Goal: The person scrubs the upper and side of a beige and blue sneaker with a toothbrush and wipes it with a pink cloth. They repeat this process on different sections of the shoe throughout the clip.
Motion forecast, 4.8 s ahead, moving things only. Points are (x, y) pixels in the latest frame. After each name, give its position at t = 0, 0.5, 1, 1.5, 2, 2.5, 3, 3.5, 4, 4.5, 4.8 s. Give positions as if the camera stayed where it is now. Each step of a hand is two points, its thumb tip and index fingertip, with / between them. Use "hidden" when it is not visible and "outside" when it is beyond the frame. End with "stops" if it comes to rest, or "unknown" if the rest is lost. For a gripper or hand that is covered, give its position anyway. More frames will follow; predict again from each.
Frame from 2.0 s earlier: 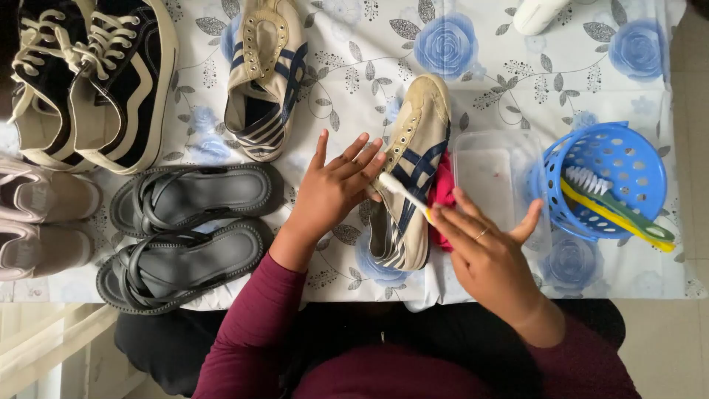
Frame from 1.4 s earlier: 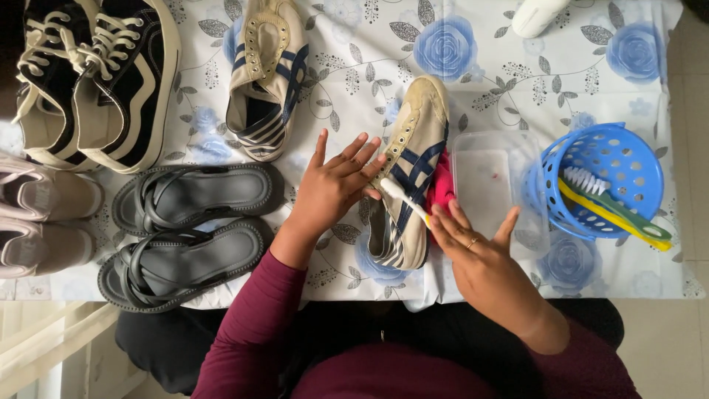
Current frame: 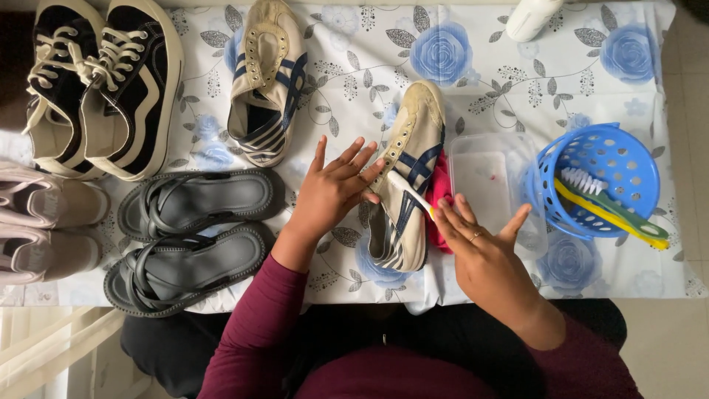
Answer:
white and yellow toothbrush: (424, 205) (421, 209) (422, 213) (421, 212) (420, 223) (425, 210) (496, 191) (494, 191) (489, 200) (479, 215) (491, 217)
right hand: (460, 244)/(435, 211) (460, 247)/(433, 215) (467, 251)/(435, 222) (466, 252)/(433, 221) (470, 262)/(429, 232) (464, 250)/(436, 218) (522, 243)/(507, 200) (514, 238)/(503, 202) (505, 246)/(495, 204) (497, 257)/(482, 213) (509, 260)/(496, 213)

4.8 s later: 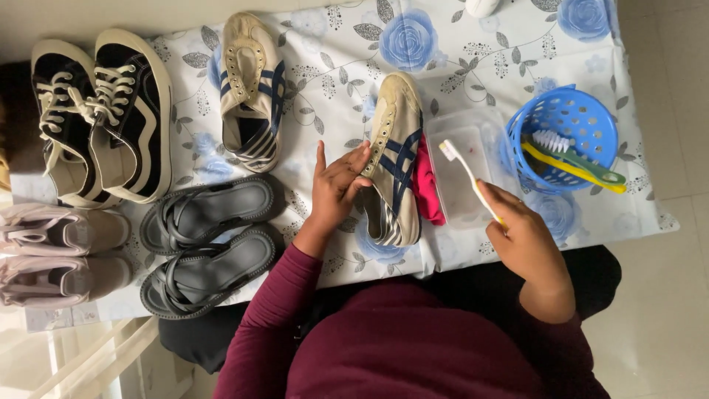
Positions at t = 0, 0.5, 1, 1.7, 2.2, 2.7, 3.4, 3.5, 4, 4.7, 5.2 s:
white and yellow toothbrush: (474, 186) (418, 195) (407, 202) (405, 200) (419, 206) (415, 202) (419, 197) (417, 205) (424, 198) (420, 213) (409, 196)
left hand: (375, 185)/(369, 147) (375, 185)/(370, 146) (375, 184)/(371, 147) (374, 184)/(370, 147) (375, 184)/(373, 148) (377, 183)/(382, 159) stops
right hand: (495, 222)/(477, 182) (456, 232)/(423, 202) (446, 237)/(414, 212) (443, 235)/(410, 210) (459, 240)/(424, 214) (457, 236)/(417, 210) (459, 231)/(423, 206) (459, 237)/(419, 213) (465, 233)/(429, 206) (469, 244)/(425, 220) (440, 226)/(413, 200)

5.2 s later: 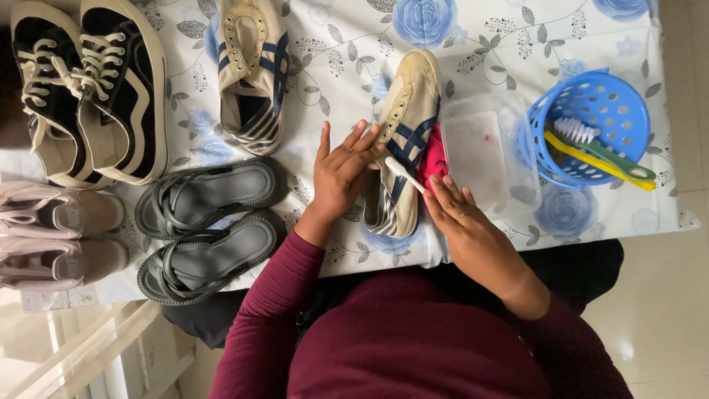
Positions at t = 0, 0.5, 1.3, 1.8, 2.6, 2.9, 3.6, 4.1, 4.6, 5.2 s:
white and yellow toothbrush: (419, 186) (446, 179) (426, 194) (440, 184) (436, 190) (439, 186) (492, 157) (488, 168) (442, 182) (429, 185)
left hand: (381, 162)/(385, 145) (395, 161)/(392, 146) (388, 164)/(393, 147) (388, 164)/(394, 147) (388, 164)/(392, 148) (390, 164)/(396, 148) (391, 167)/(398, 151) (390, 164)/(402, 158) (385, 164)/(397, 161) (386, 164)/(390, 164)
right hand: (450, 220)/(423, 191) (476, 229)/(448, 188) (457, 235)/(426, 203) (470, 225)/(442, 194) (468, 229)/(438, 199) (469, 228)/(440, 195) (503, 198)/(494, 165) (505, 211)/(491, 170) (471, 219)/(446, 193) (462, 222)/(431, 197)

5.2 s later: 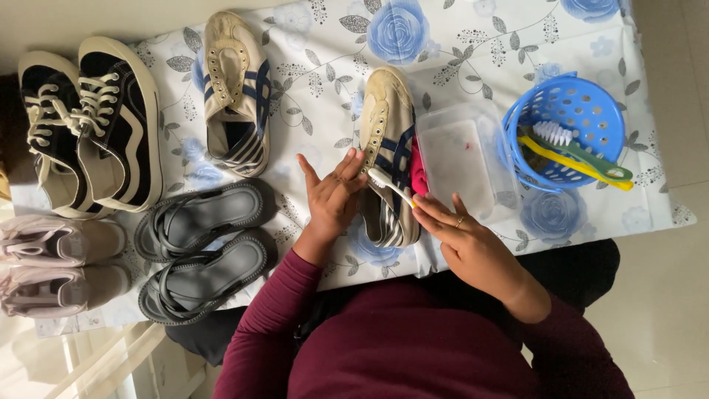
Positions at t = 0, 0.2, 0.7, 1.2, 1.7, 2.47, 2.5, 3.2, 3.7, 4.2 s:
white and yellow toothbrush: (405, 197) (412, 188) (422, 210) (426, 194) (425, 210) (422, 199) (424, 196) (405, 197) (423, 198) (421, 173)
right hand: (440, 232)/(407, 209) (445, 225)/(414, 199) (467, 241)/(429, 219) (464, 229)/(430, 206) (468, 235)/(434, 220) (461, 228)/(429, 209) (463, 226)/(430, 206) (443, 229)/(410, 210) (465, 228)/(430, 208) (452, 207)/(426, 186)

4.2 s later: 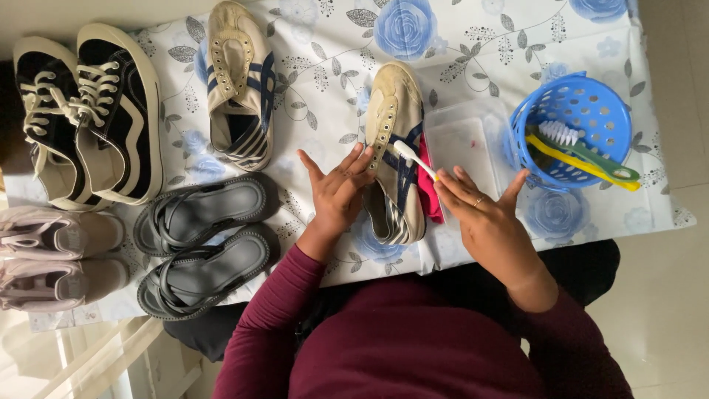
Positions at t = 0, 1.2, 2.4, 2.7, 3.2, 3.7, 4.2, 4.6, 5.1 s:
white and yellow toothbrush: (428, 171) (402, 159) (402, 187) (401, 190) (456, 175) (448, 177) (443, 188) stops
pink cloth: (428, 188) (428, 188) (428, 188) (428, 188) (428, 188) (428, 188) (428, 188) (425, 188) (386, 147)
left hand: (372, 175)/(375, 177) (373, 176)/(378, 176) (383, 180)/(382, 163) (386, 178)/(384, 163) (380, 185)/(384, 162) (382, 179)/(385, 161) (379, 183)/(385, 162) (376, 183)/(383, 164) (371, 173)/(378, 162)
right hand: (459, 205)/(433, 183) (451, 200)/(424, 177) (450, 220)/(420, 196) (453, 224)/(420, 200) (499, 212)/(475, 183) (456, 215)/(448, 194) (432, 198)/(433, 209) (445, 203)/(449, 211) (389, 163)/(385, 150)

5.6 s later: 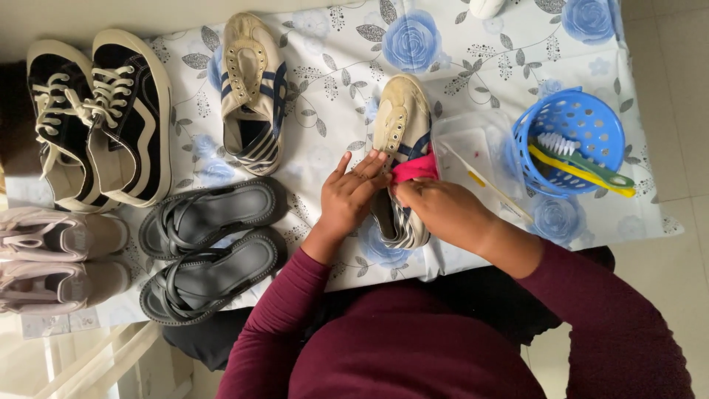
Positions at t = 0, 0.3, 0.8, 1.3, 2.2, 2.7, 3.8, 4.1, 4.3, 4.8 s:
pink cloth: (415, 168) (412, 165) (411, 182) (413, 185) (404, 168) (408, 161) (410, 170) (421, 189) (413, 174) (418, 175)
right hand: (410, 199)/(408, 198) (407, 191)/(405, 190) (424, 179)/(422, 179) (435, 205)/(425, 209) (408, 188)/(400, 157) (411, 183)/(399, 171) (417, 194)/(401, 186) (419, 214)/(406, 217) (413, 195)/(403, 197) (408, 206)/(401, 206)

